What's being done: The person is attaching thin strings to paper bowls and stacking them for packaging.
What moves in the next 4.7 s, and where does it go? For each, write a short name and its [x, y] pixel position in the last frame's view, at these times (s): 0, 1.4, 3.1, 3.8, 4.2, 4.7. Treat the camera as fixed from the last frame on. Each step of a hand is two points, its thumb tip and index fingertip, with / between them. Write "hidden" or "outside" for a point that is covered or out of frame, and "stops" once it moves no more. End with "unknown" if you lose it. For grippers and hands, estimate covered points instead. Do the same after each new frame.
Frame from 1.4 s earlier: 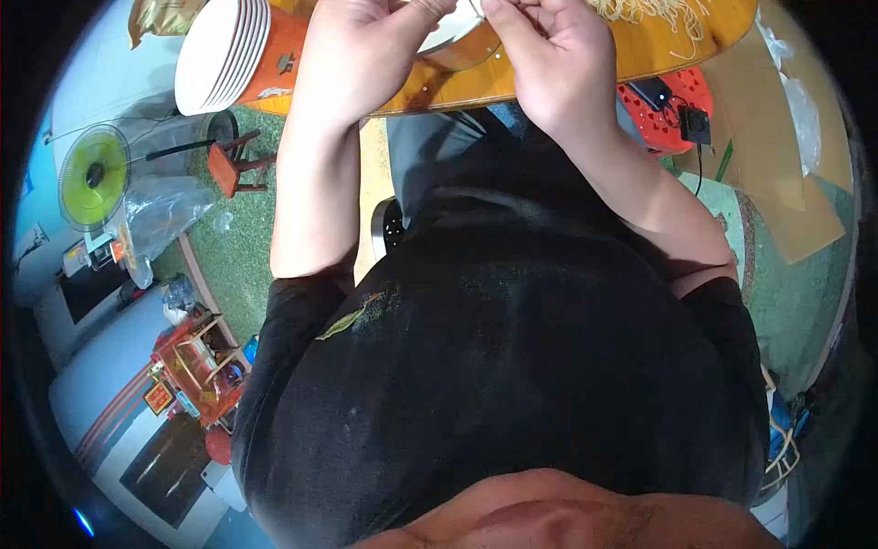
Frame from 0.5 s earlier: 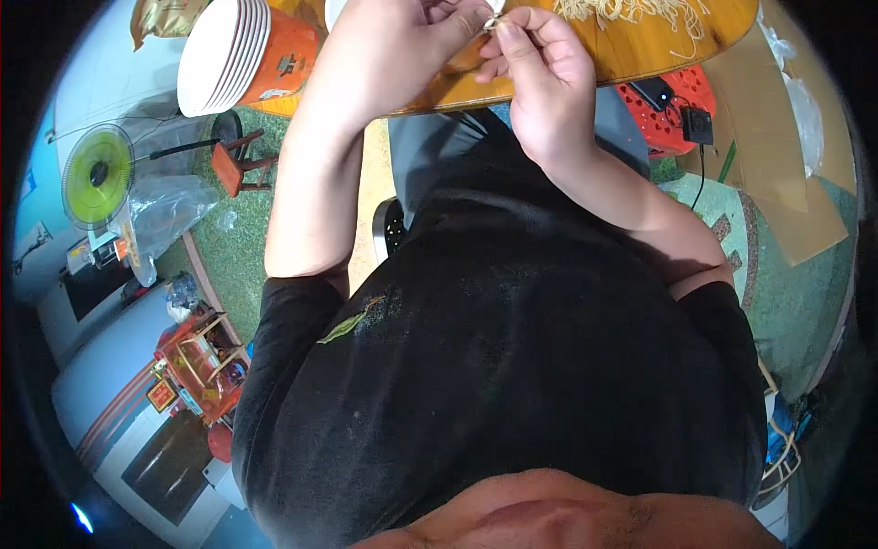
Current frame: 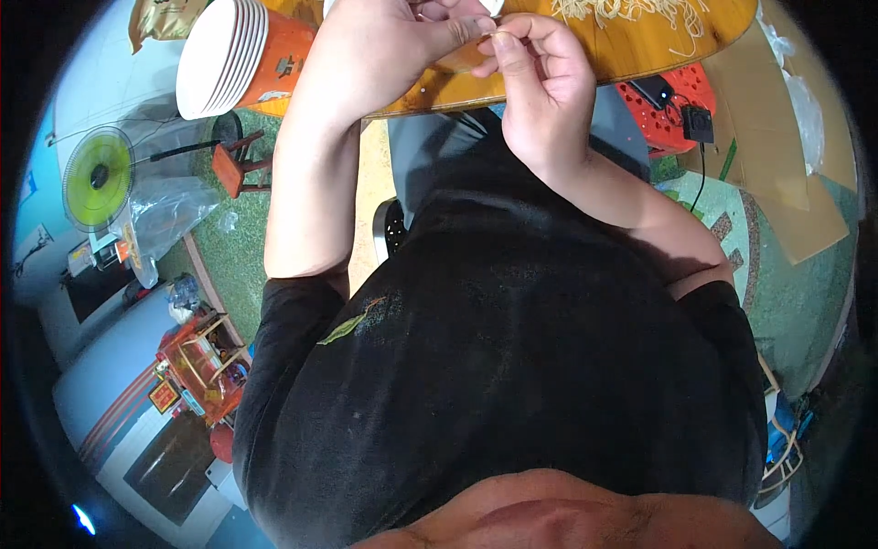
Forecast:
orange paper bowl with white inside: [423, 11] [433, 30] stops
thin beige string: [494, 32] [477, 28] [474, 20] [474, 17] [487, 11] [506, 17]
left hand: [481, 15]/outside [429, 10]/[447, 6] [466, 6]/outside [461, 9]/[471, 5] [479, 10]/[486, 11] outside/[481, 0]
right hand: [502, 39]/[498, 31] [499, 26]/[489, 31] [499, 13]/[493, 19] [499, 12]/[515, 6] [502, 15]/[515, 9] [523, 32]/[542, 26]

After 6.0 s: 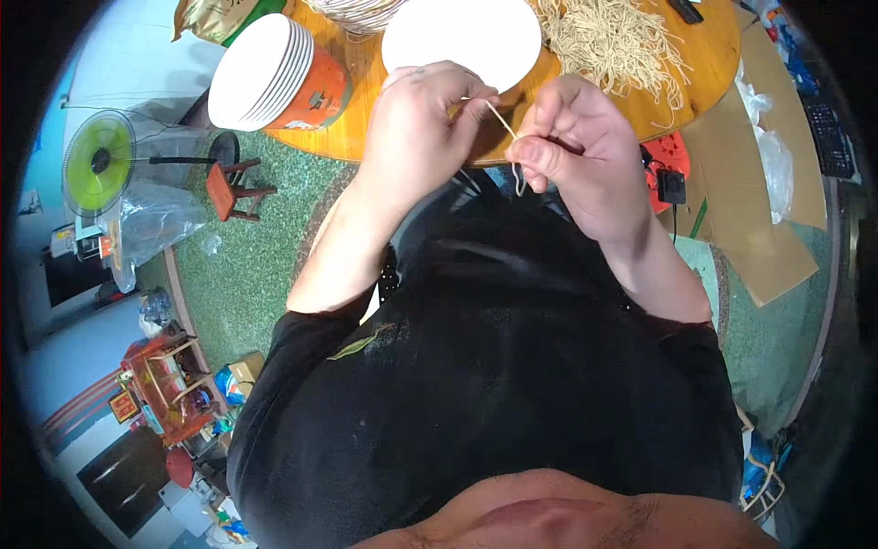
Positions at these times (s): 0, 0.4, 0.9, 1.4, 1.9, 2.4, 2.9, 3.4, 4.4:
orange paper bowl with white inside: [461, 44] [428, 57] [409, 61] [409, 61] [394, 85] [405, 73] [405, 73] [416, 78] [428, 101]
thin beige string: [506, 126] [491, 163] [537, 117] [501, 41] [501, 59] [513, 100] [477, 115] [474, 133] [477, 116]
left hand: [486, 103]/[479, 101] [394, 120]/[394, 116] [367, 132]/[354, 124] [356, 130]/[358, 89] [430, 134]/[426, 112] [489, 117]/[487, 102] [461, 131]/[467, 115] [465, 145]/[463, 124] [455, 112]/[472, 103]
right hand: [523, 149]/[531, 117] [597, 235]/[597, 224] [607, 157]/[576, 146] [615, 51]/[575, 22] [552, 44]/[522, 44] [558, 89]/[539, 79] [521, 120]/[537, 83] [488, 133]/[492, 121] [490, 122]/[502, 118]

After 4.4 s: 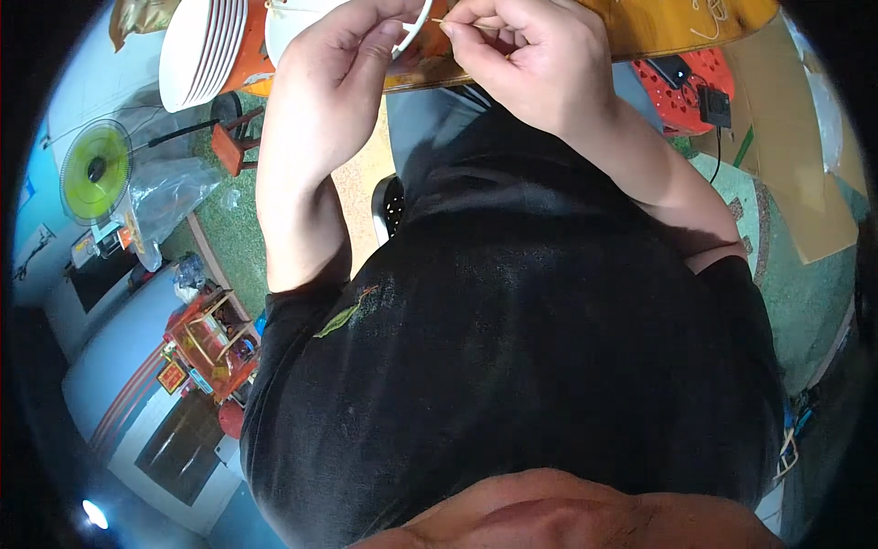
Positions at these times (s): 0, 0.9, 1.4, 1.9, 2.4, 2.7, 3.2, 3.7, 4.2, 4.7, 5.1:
orange paper bowl with white inside: [359, 16] [362, 15] [339, 22] [327, 30] [348, 29] [334, 43] [335, 36] [344, 33] [380, 35] stops
thin beige string: [442, 21] [442, 15] [427, 3] [411, 1] outside [446, 10] hidden hidden hidden hidden hidden
left hand: [410, 21]/[436, 6] [418, 23]/[422, 26] outside [403, 11]/outside [442, 14]/outside [439, 24]/[424, 5] [432, 29]/[426, 4] [416, 4]/outside outside/[423, 4] outside/[424, 2] outside/[442, 4]
right hand: [464, 25]/[479, 18] [454, 24]/[465, 16] outside outside [465, 1]/outside [471, 1]/outside [470, 0]/outside outside [446, 23]/[466, 2] [446, 21]/[462, 23] outside/[431, 3]

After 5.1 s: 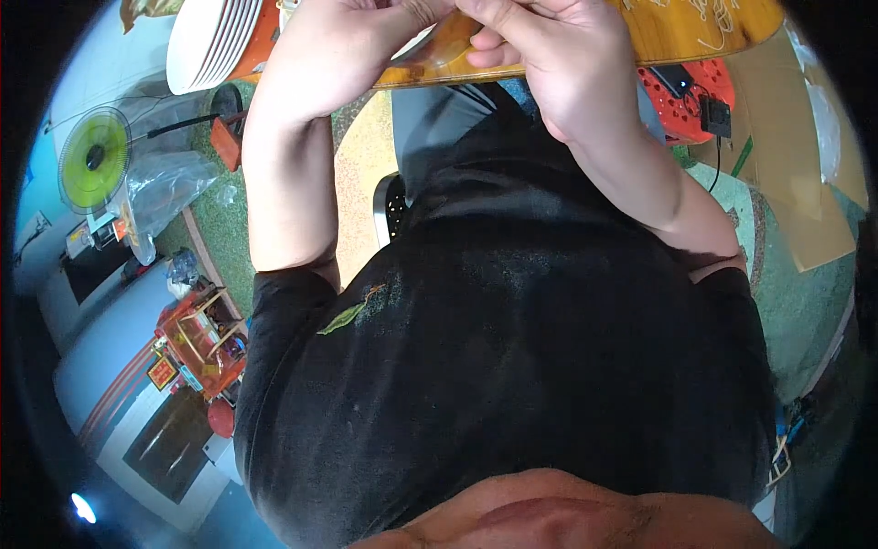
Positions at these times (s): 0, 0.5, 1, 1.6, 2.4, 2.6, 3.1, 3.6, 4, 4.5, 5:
orange paper bowl with white inside: [405, 25] [404, 19] [405, 15] [405, 8] [403, 16] [401, 26] [414, 22] [399, 31] [390, 38] [401, 43] [406, 42]
thin beige string: hidden [468, 12] hidden hidden hidden outside [498, 2] [508, 14] [506, 7] [513, 18] [515, 15]
left hand: outside outside outside outside outside outside [491, 15]/outside [491, 14]/[476, 5] [498, 20]/[477, 14] outside [499, 8]/[504, 11]
right hand: outside [492, 10]/[494, 11] [474, 21]/[474, 7] outside outside/[491, 4] outside outside [567, 7]/outside [528, 20]/[530, 7] [521, 35]/[533, 38] [521, 43]/[536, 27]

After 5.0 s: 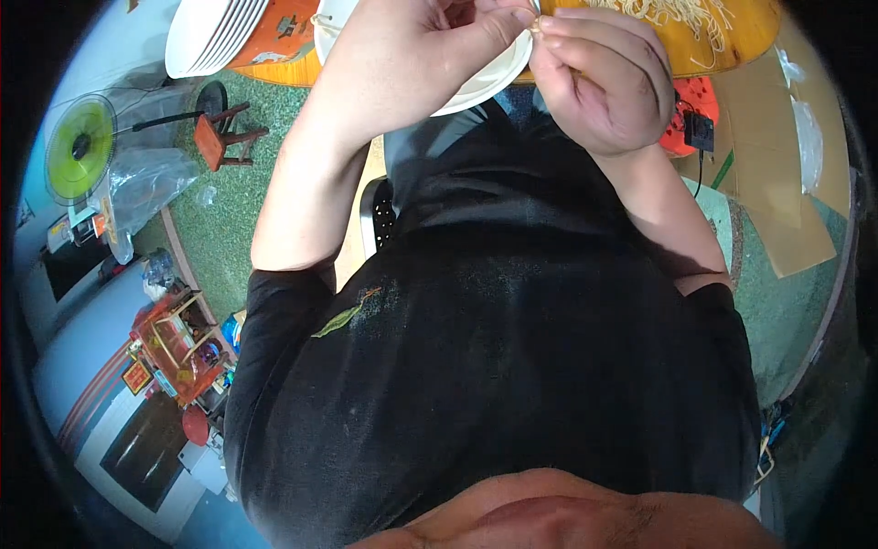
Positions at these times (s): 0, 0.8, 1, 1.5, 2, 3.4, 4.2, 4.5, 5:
orange paper bowl with white inside: [428, 38] [413, 19] [429, 11] outside hidden hidden hidden hidden hidden
thin beige string: [535, 25] [538, 43] [559, 22] outside hidden hidden hidden hidden hidden
orange paper bowl with white inside: [199, 29] [199, 29] [199, 29] [199, 29] [199, 29] outside outside outside outside
left hand: [521, 17]/[524, 20] [533, 23]/[499, 2] [542, 113]/[518, 34] [468, 38]/outside outside [155, 23]/[143, 29] [448, 24]/[457, 6] [429, 13]/outside [561, 72]/[563, 43]
right hand: [536, 51]/[557, 37] [571, 48]/[623, 49] [582, 23]/[624, 14] [628, 116]/outside unknown

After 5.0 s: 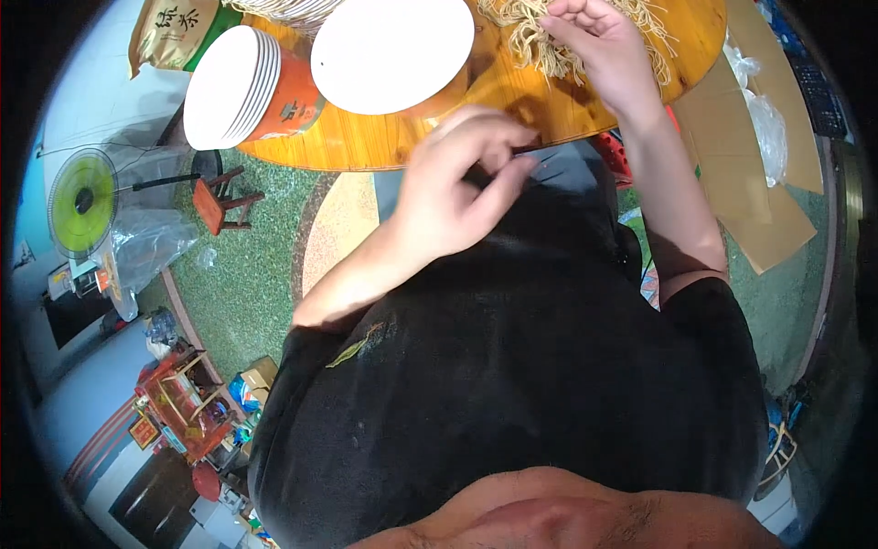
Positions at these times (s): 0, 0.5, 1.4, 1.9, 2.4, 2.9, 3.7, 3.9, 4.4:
orange paper bowl with white inside: [394, 52] [394, 52] [394, 52] [394, 52] [394, 52] [371, 59] [417, 91] [411, 95] [394, 95]
thin beige string: hidden [554, 53] [472, 101] [463, 219] [499, 229] [579, 172] [471, 91] [465, 100] [469, 104]
left hand: [519, 156]/[518, 132] [549, 55]/[546, 54] [364, 246]/[348, 225] [382, 203]/[385, 184] [473, 149]/[472, 147] [490, 50]/[447, 28] [428, 103]/[416, 93] [415, 114]/[398, 110] [453, 112]/[427, 111]
right hand: [550, 20]/[550, 18] [574, 55]/[567, 46] [543, 32]/[527, 20] [537, 40]/[523, 20] [478, 158]/[466, 134] [636, 90]/[635, 91] [498, 93]/[488, 92] [492, 100]/[483, 99] [494, 109]/[489, 110]

